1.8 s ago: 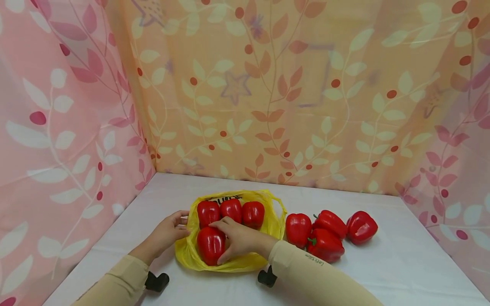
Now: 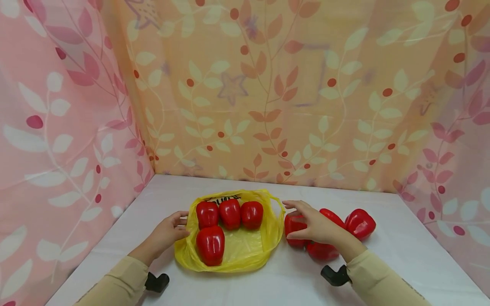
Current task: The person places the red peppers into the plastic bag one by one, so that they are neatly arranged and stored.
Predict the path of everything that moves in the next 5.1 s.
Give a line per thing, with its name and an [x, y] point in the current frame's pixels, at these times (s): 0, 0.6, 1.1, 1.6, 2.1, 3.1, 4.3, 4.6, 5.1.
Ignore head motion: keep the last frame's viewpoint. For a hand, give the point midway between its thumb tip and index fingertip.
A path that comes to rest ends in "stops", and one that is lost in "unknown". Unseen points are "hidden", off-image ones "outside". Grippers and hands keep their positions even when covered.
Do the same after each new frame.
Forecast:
red bell pepper: [322, 250] [322, 250] [322, 250] [324, 244] [325, 250] [326, 260] [323, 261] stops
right hand: [284, 220] [308, 227] [321, 232] [324, 235] [323, 240] [326, 249] [326, 262] stops

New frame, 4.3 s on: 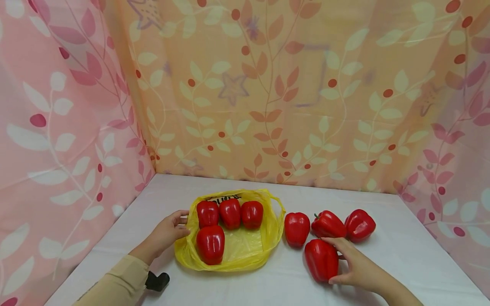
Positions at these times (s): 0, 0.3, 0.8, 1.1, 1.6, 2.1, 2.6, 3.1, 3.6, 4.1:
red bell pepper: [322, 260] [321, 260] [321, 260] [320, 257] [318, 247] [305, 236] [285, 229] [270, 225] [257, 226] [247, 229]
right hand: [325, 261] [325, 262] [324, 261] [323, 258] [320, 248] [308, 237] [287, 230] [272, 225] [258, 226] [247, 230]

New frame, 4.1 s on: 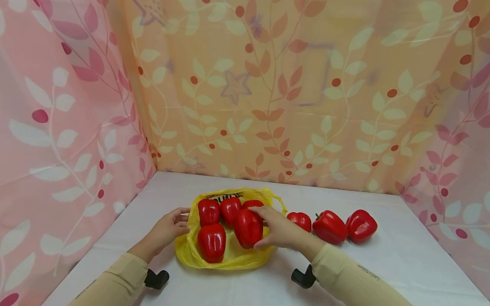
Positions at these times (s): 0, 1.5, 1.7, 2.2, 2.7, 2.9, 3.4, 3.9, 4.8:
red bell pepper: [248, 228] [238, 240] [238, 241] [238, 244] [238, 244] [237, 242] stops
right hand: [248, 229] [239, 241] [238, 242] [238, 245] [238, 245] [237, 243] [235, 241] [234, 241] [245, 229]

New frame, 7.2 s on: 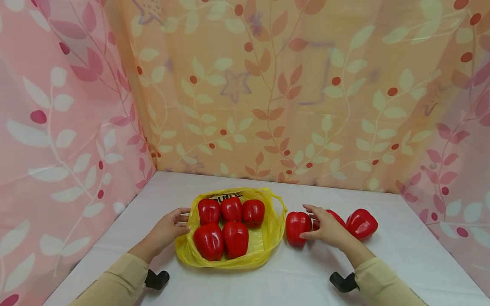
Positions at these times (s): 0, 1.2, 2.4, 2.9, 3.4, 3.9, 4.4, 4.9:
red bell pepper: [299, 229] [296, 229] [299, 223] [295, 218] [287, 216] [273, 217] [265, 222] [261, 223]
right hand: [301, 221] [296, 228] [300, 224] [296, 219] [287, 217] [274, 217] [266, 221] [261, 223]

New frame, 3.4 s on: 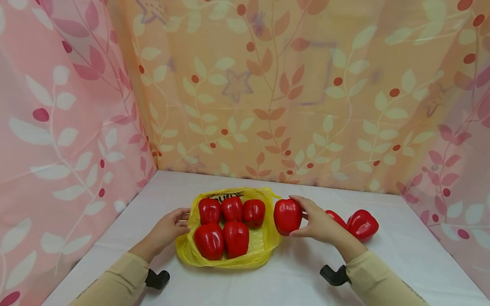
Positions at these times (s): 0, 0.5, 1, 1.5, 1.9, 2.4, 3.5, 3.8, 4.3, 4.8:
red bell pepper: [288, 216] [274, 218] [266, 222] [262, 224] [261, 226] [260, 229] [260, 234] stops
right hand: [288, 217] [275, 217] [266, 221] [262, 223] [261, 226] [259, 228] [259, 234] stops

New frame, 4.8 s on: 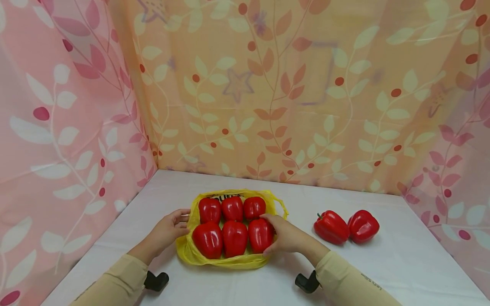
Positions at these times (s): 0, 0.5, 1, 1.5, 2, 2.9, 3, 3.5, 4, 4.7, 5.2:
right hand: [260, 235] [261, 232] [266, 226] [277, 221] [293, 216] [324, 216] [326, 217] [329, 221] [330, 226] [329, 230] [329, 231]

